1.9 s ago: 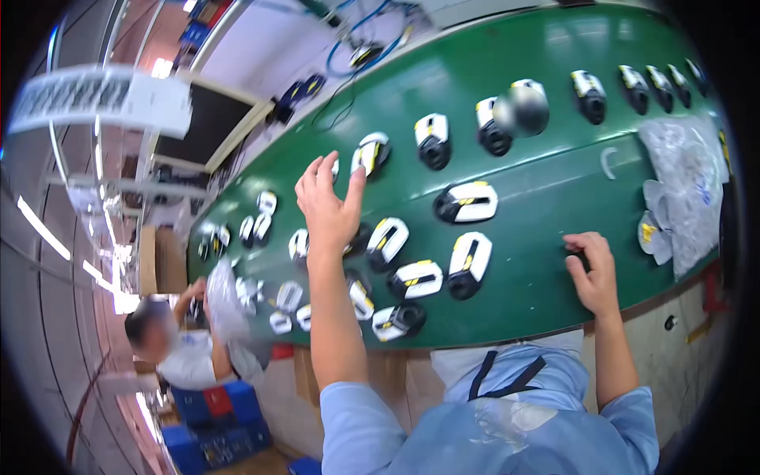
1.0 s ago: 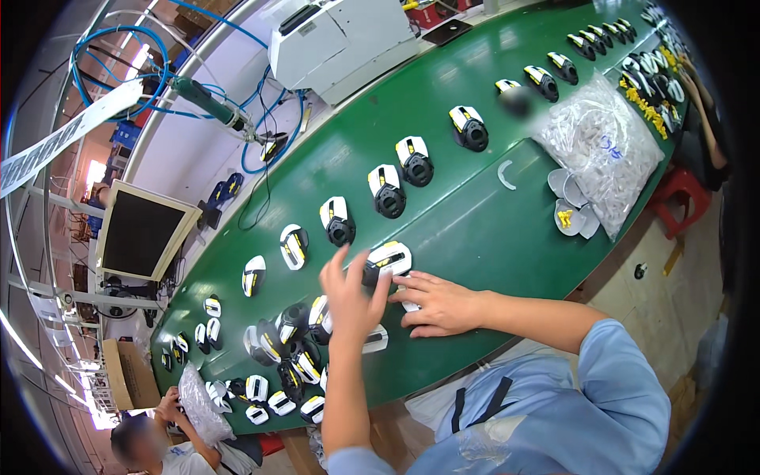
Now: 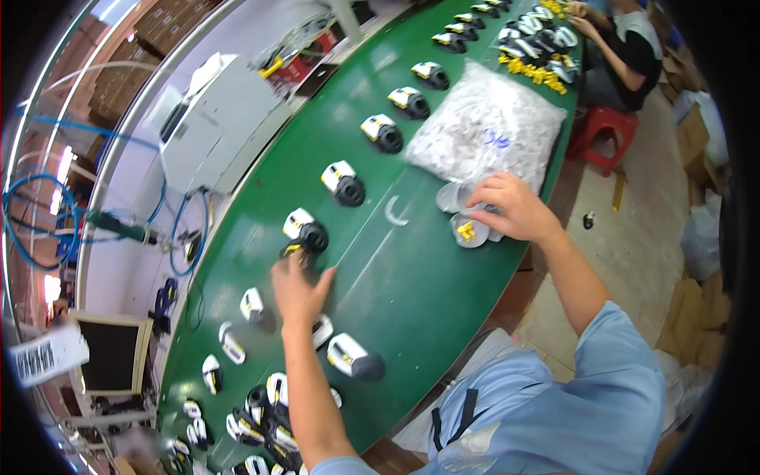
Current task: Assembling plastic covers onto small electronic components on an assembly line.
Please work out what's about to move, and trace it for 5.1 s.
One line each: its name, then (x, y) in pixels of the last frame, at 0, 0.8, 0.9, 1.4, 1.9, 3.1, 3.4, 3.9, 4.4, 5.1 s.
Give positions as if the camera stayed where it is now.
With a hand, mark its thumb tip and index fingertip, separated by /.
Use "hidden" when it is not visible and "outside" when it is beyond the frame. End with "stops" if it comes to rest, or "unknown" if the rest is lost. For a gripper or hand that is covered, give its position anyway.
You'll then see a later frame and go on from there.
black, white and yellow mouse shell: (294, 254) (402, 311) (397, 305) (406, 320) (403, 325) (408, 319) (418, 319) (408, 319) (412, 320) (380, 354)
left hand: (329, 270)/(298, 251) (404, 295)/(385, 283) (405, 301)/(373, 278) (431, 318)/(403, 298) (431, 320)/(391, 304) (437, 312)/(418, 296) (430, 321)/(409, 301) (426, 320)/(402, 298) (448, 305)/(408, 282) (373, 343)/(391, 328)
right hand: (477, 216)/(474, 205) (469, 138)/(467, 130) (466, 140)/(467, 132) (484, 114)/(483, 112) (419, 299)/(416, 292) (460, 319)/(441, 303) (470, 258)/(462, 248) (463, 194)/(451, 188) unknown

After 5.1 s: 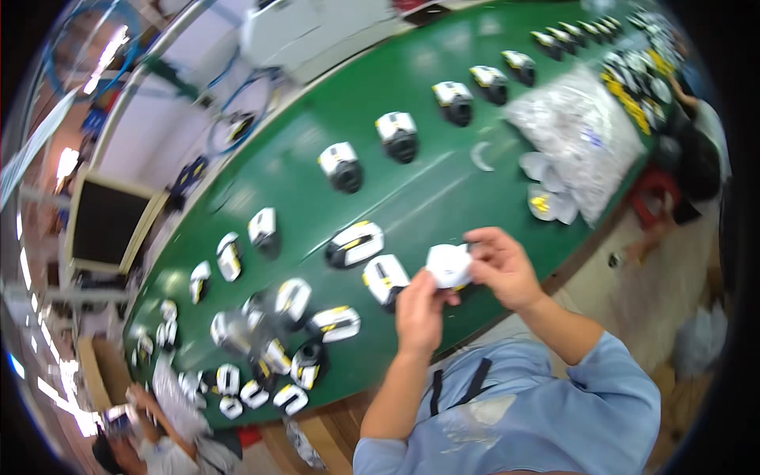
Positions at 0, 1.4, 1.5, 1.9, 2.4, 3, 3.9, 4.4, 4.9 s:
black, white and yellow mouse shell: (446, 280) (483, 256) (483, 258) (484, 256) (483, 256) (485, 255) (486, 259) (486, 252) (476, 252)
white plastic mouse cover: (450, 264) (503, 247) (502, 249) (504, 249) (502, 248) (500, 249) (498, 245) (498, 247) (490, 246)
left hand: (426, 271)/(447, 264) (478, 282)/(468, 241) (478, 282)/(468, 242) (479, 282)/(469, 241) (479, 281)/(469, 241) (498, 280)/(473, 232) (498, 268)/(484, 241) (497, 266)/(478, 240) (500, 270)/(492, 239)
right hand: (471, 267)/(465, 235) (501, 274)/(486, 241) (502, 276)/(487, 243) (503, 273)/(487, 243) (506, 272)/(487, 244) (504, 270)/(489, 241) (523, 201)/(518, 242) (569, 239)/(517, 163) (524, 188)/(493, 147)

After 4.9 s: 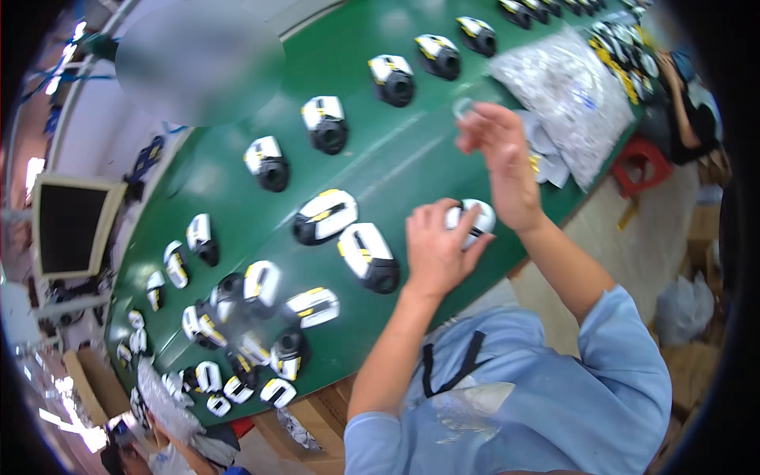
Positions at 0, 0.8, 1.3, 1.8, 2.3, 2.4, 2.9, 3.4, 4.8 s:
black, white and yellow mouse shell: (463, 223) (235, 209) stops
black, white and yellow mouse shell: (324, 123) (328, 122) (437, 196) (476, 218) (459, 236) (466, 236) (463, 231) (464, 233) (455, 235)
white plastic mouse cover: (479, 215) (235, 191) stops
clear curved plastic strip: hidden hidden hidden hidden (551, 63) (547, 102) (471, 233) (469, 236) hidden
left hand: (484, 238)/(473, 205) (339, 137)/(297, 123) (452, 211)/(422, 174) (483, 245)/(470, 195) (464, 250)/(448, 213) (469, 248)/(453, 210) (472, 246)/(465, 207) (469, 247)/(464, 209) (465, 249)/(437, 198)
right hand: (517, 147)/(474, 102) (470, 218)/(468, 214) (545, 102)/(547, 95) (545, 95)/(545, 89) (551, 75)/(547, 67) (547, 111)/(542, 98) (481, 238)/(480, 231) (493, 244)/(480, 223) (483, 244)/(465, 213)

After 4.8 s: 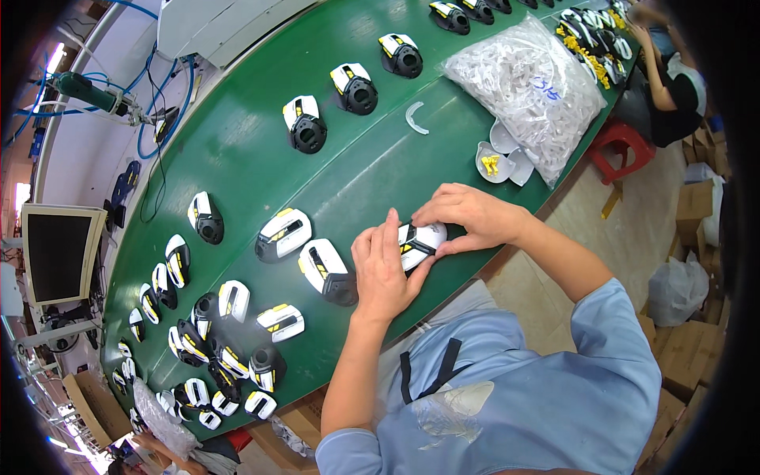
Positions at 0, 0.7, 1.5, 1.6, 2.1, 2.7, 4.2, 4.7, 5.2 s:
black, white and yellow mouse shell: (411, 245) (415, 247) (407, 248) (408, 246) (289, 184) (204, 221) stops
black, white and yellow mouse shell: (305, 123) (305, 123) (305, 123) (305, 123) (305, 123) (296, 139) (432, 222) (424, 233) (420, 234)
white plastic mouse cover: (432, 234) (431, 236) (417, 252) (421, 238) (293, 168) (210, 201) stops
clear curved plastic strip: hidden hidden hidden hidden hidden hidden hidden (459, 179) (427, 229)
left hand: (426, 256)/(390, 209) (432, 258)/(403, 213) (434, 251)/(413, 222) (434, 251)/(412, 223) (301, 188)/(275, 165) (310, 162)/(286, 139) (448, 232)/(414, 193) (446, 238)/(417, 208) (432, 250)/(414, 210)
right hand: (442, 251)/(420, 221) (445, 250)/(430, 227) (434, 232)/(432, 226) (435, 220)/(439, 227) (477, 188)/(473, 223) (487, 148)/(486, 143) unknown

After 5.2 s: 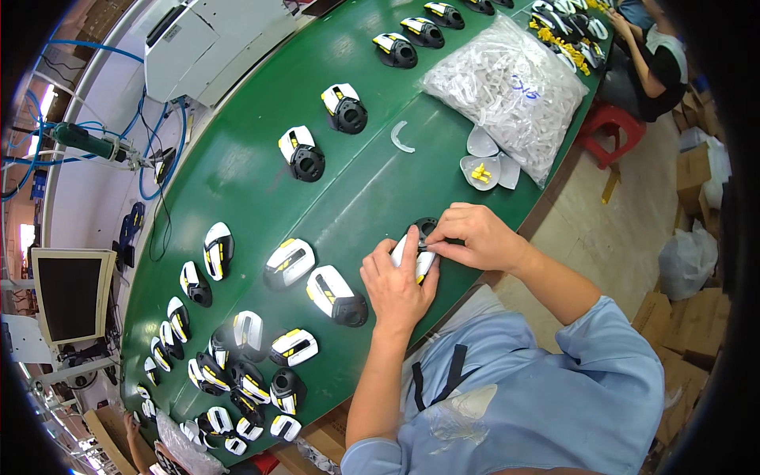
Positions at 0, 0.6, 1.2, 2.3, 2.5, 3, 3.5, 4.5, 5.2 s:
black, white and yellow mouse shell: (416, 251) (419, 254) (417, 254) (415, 249) (416, 251) (419, 252) (418, 253) (428, 261) (407, 265)
white plastic mouse cover: hidden (485, 143) hidden (436, 232) (434, 238) (439, 235) (437, 241) (441, 248) (343, 239)
right hand: (438, 248)/(434, 240) (451, 211)/(441, 199) (463, 156)/(465, 140) (442, 256)/(421, 216) (439, 258)/(419, 223) (448, 253)/(422, 224) (449, 259)/(427, 229) (455, 261)/(436, 236) (370, 266)/(356, 208)

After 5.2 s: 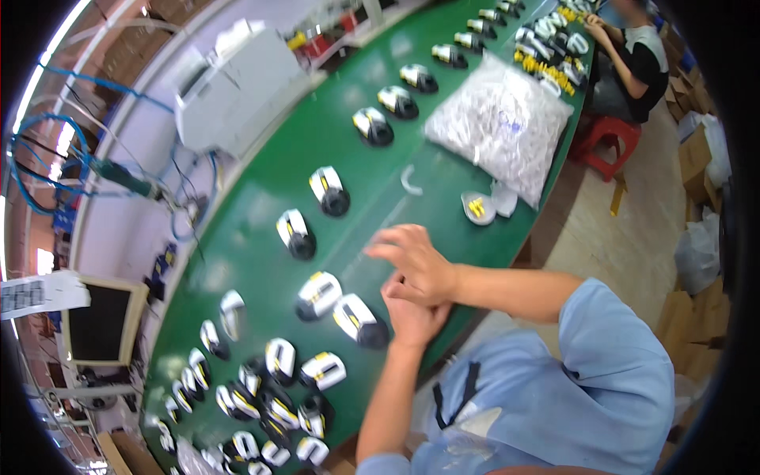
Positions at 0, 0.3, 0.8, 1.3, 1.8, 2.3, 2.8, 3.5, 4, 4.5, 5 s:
black, white and yellow mouse shell: (422, 299) (421, 301) (258, 283) (235, 308) stops
black, white and yellow mouse shell: (360, 322) (360, 322) (360, 322) (360, 322) (360, 322) (360, 322) (355, 333) (362, 337) (372, 323) (394, 306) (396, 303)
white plastic mouse cover: (358, 278) (318, 276) (261, 272) (232, 294) stops
clear curved plastic strip: hidden hidden hidden hidden hidden hidden hidden hidden hidden (474, 122) (397, 281)
left hand: (446, 294)/(428, 269) (442, 294)/(424, 276) (272, 284)/(249, 274) (233, 307)/(196, 288) (224, 431)/(183, 401) outside (345, 365)/(323, 353) (337, 323)/(327, 304) (401, 332)/(375, 308) (402, 330)/(390, 289) (413, 310)/(375, 298)
right hand: (387, 295)/(371, 247) (397, 283)/(377, 242) (424, 298)/(415, 282) (426, 300)/(425, 289) (441, 297)/(443, 288) (444, 317)/(441, 306) (377, 348)/(356, 322) (376, 336)/(365, 323) (447, 152)/(449, 147) (475, 124)/(476, 117) (411, 285)/(405, 278)

